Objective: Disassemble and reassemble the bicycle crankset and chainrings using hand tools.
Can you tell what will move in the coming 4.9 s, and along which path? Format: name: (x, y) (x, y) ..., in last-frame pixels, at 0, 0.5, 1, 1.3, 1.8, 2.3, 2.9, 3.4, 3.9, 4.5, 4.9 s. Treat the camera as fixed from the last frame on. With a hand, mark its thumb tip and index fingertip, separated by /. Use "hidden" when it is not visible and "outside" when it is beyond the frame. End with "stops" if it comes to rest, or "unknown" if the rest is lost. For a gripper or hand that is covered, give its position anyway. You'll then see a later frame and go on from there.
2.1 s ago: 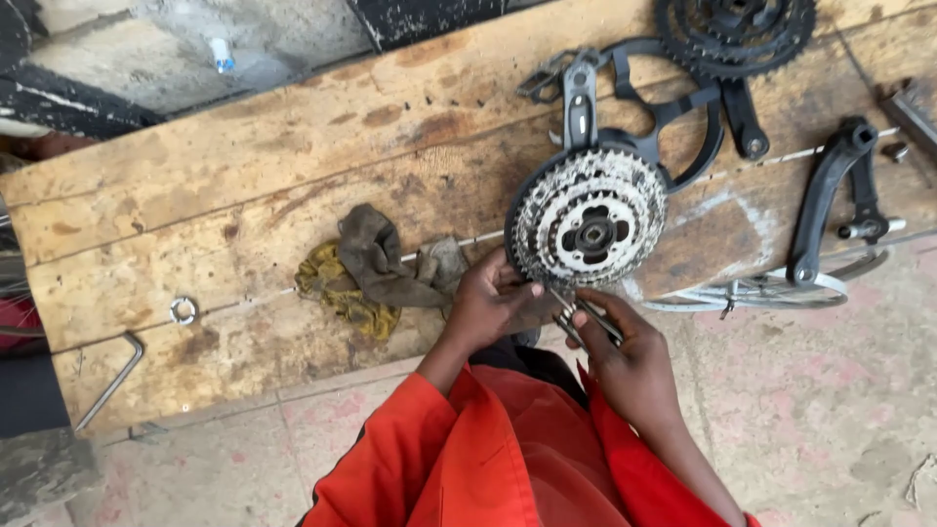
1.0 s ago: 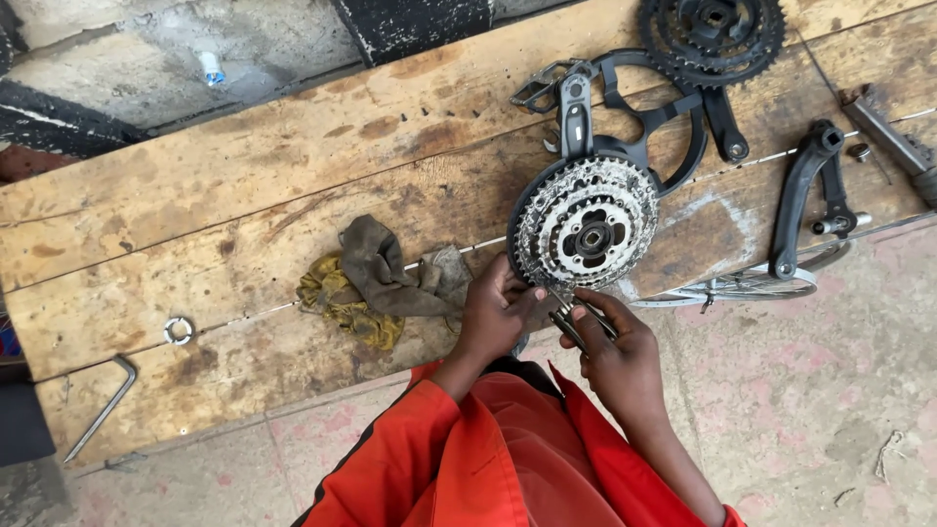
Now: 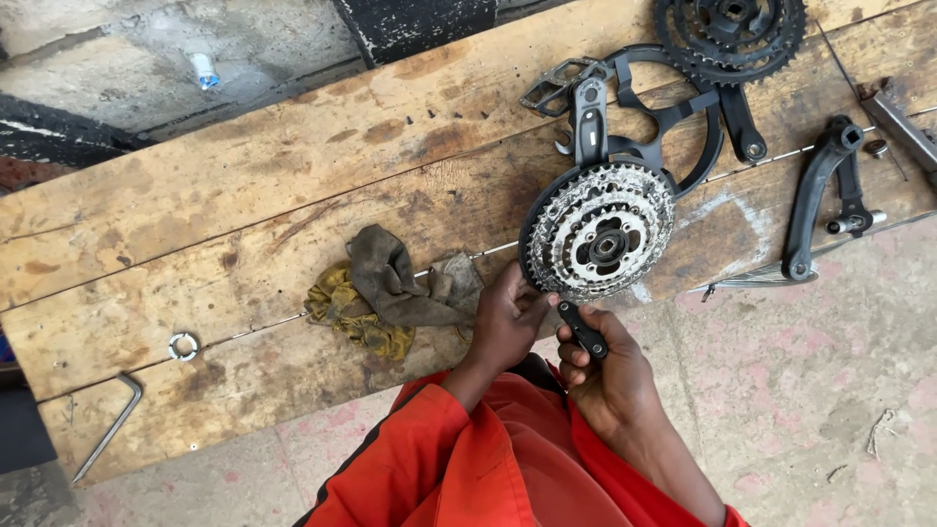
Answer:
right hand: (586, 310)/(588, 317) (549, 335)/(593, 301) (562, 334)/(558, 335) (549, 312)/(573, 293) (559, 340)/(571, 294) (562, 317)/(570, 302) (554, 329)/(570, 308) (578, 335)/(573, 306) (567, 324)/(564, 312) (570, 319)/(561, 308) (582, 308)/(558, 300)

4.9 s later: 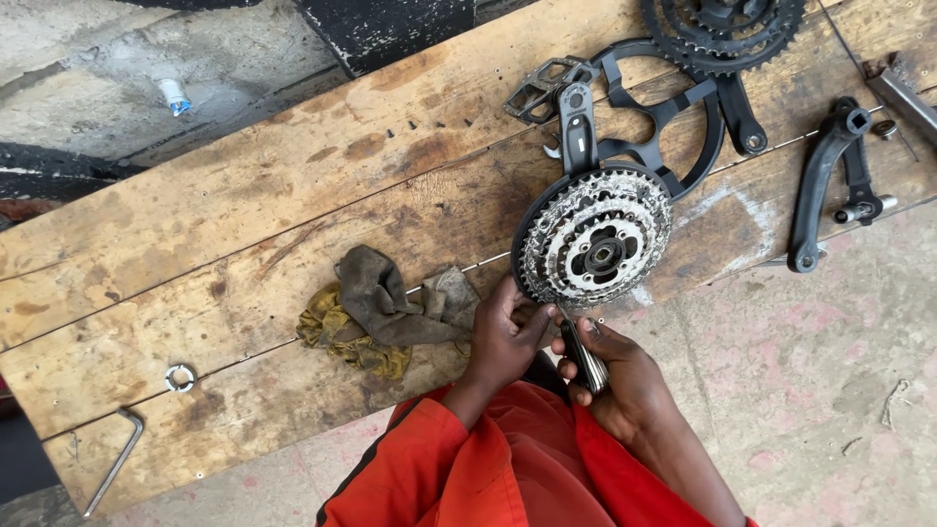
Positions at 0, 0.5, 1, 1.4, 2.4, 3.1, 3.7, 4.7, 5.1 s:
folding hex key multi-tool: (584, 357) (576, 329) (589, 355) (578, 358) (567, 333) (587, 347) (574, 352) (581, 338) (578, 341)
right hand: (580, 322)/(556, 313) (558, 332)/(566, 321) (567, 324)/(561, 325) (573, 325)/(556, 315) (579, 346)/(567, 320) (597, 322)/(560, 327) (565, 350)/(569, 307) (558, 343)/(563, 342) (586, 326)/(585, 292)

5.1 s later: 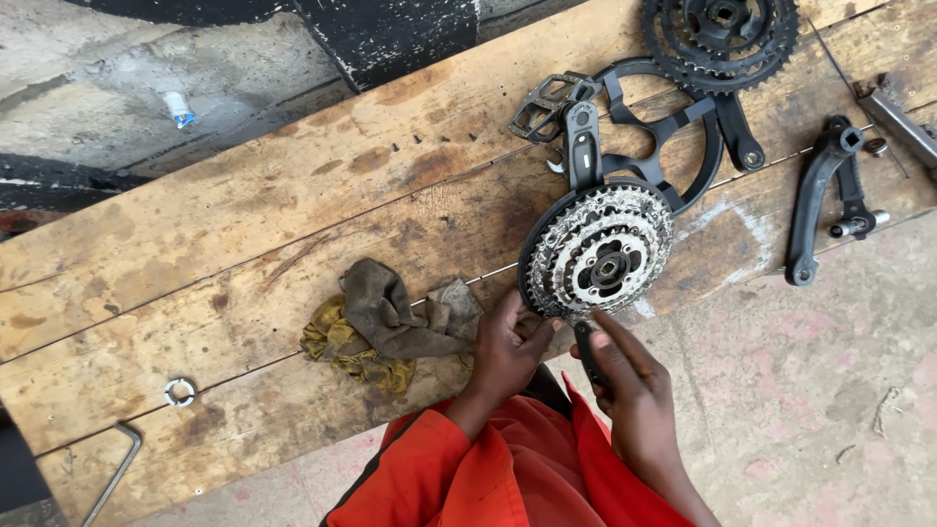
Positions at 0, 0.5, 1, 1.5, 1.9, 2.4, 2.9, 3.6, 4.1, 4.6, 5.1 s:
folding hex key multi-tool: (589, 354) (584, 353) (590, 355) (587, 368) (592, 369) (583, 359) (589, 373) (597, 358) (604, 358) (580, 339) (607, 346)
left hand: (560, 318)/(553, 291) (558, 318)/(551, 297) (560, 318)/(553, 298) (558, 318)/(550, 301) (558, 317)/(552, 297) (556, 318)/(548, 296) (559, 318)/(550, 295) (559, 320)/(552, 299) (559, 323)/(552, 292) (545, 322)/(547, 304) (548, 320)/(527, 285)
right hand: (597, 340)/(594, 305) (560, 362)/(572, 325) (570, 364)/(583, 329) (589, 342)/(572, 342) (600, 335)/(563, 322) (563, 362)/(582, 324) (579, 357)/(597, 333) (573, 362)/(595, 323) (571, 338)/(580, 347) (559, 322)/(567, 322) (578, 328)/(584, 329)

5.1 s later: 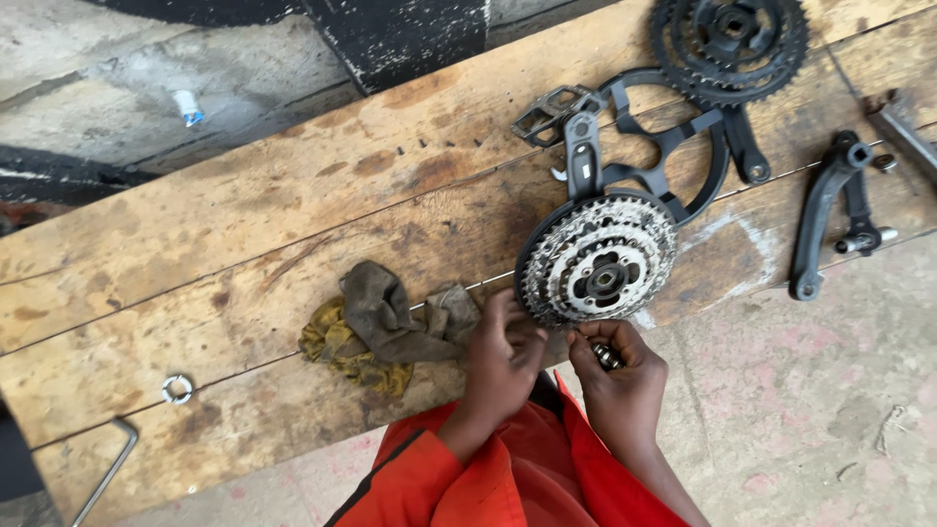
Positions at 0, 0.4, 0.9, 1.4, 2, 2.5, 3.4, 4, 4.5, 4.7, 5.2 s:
folding hex key multi-tool: (605, 356) (545, 326) (527, 301) (524, 319) (687, 385) (710, 395) (702, 347) (694, 345) (694, 340) (694, 326) (703, 339)
small dark bolt: hidden (520, 298) (453, 226) (442, 222) (449, 224) stops
left hand: (546, 328)/(525, 292) (512, 299)/(523, 302) (440, 233)/(441, 221) (431, 223)/(425, 214) (656, 346)/(660, 336) (668, 329)/(681, 358) (655, 318)/(665, 299) (657, 327)/(663, 288) (657, 317)/(663, 273) (650, 313)/(659, 276) (650, 313)/(651, 275)
right hand: (575, 337)/(581, 338) (513, 318)/(508, 312) (491, 294)/(494, 285) (522, 321)/(513, 284) (664, 390)/(670, 377) (694, 402)/(700, 401) (705, 335)/(690, 314) (711, 322)/(681, 316) (698, 304)/(680, 307) (672, 332)/(680, 300) (712, 303)/(684, 321)

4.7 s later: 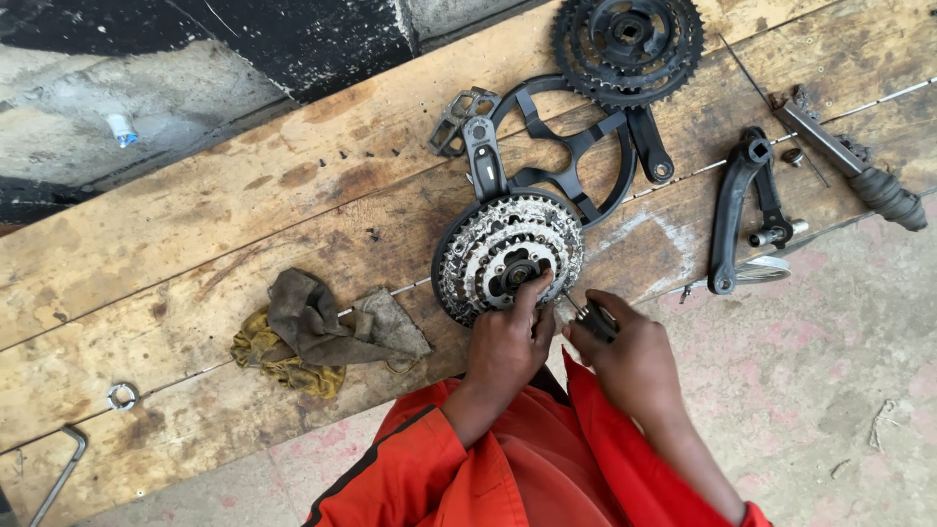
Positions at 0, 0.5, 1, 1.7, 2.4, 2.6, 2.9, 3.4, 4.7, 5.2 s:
right hand: (573, 328)/(586, 298) (601, 299)/(581, 317) (579, 333)/(564, 300) (573, 332)/(604, 289) (577, 315)/(584, 291) (588, 310)/(596, 305) (593, 325)/(559, 299) (617, 299)/(589, 318) (568, 327)/(603, 285) (573, 332)/(569, 302)

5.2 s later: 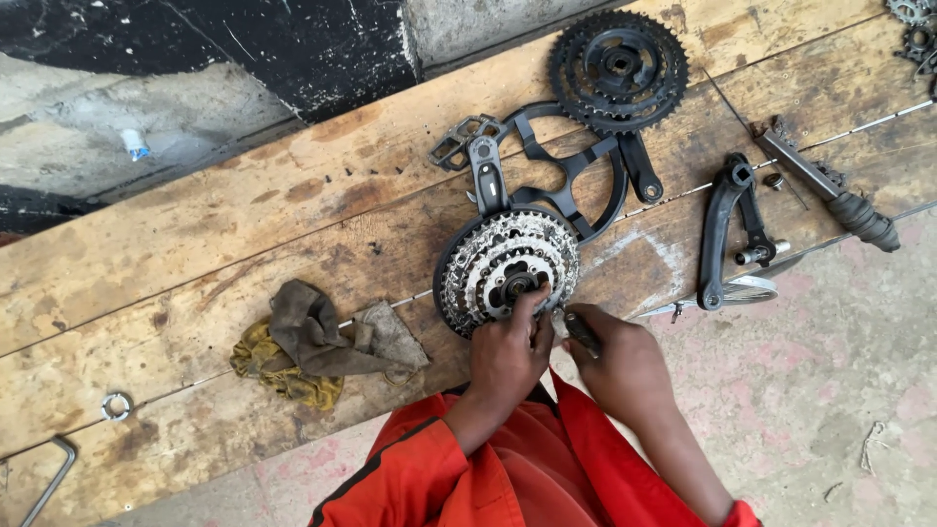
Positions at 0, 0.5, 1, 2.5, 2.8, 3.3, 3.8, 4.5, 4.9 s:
folding hex key multi-tool: (583, 335) (584, 348) (578, 325) (593, 332) (563, 352) (583, 321) (583, 345) (590, 350) (584, 338)
right hand: (569, 343)/(566, 314) (582, 335)/(579, 320) (579, 349)/(558, 314) (584, 340)/(605, 312) (564, 332)/(559, 340) (566, 351)/(566, 318) (591, 326)/(578, 327) (603, 329)/(579, 315) (565, 347)/(590, 300)

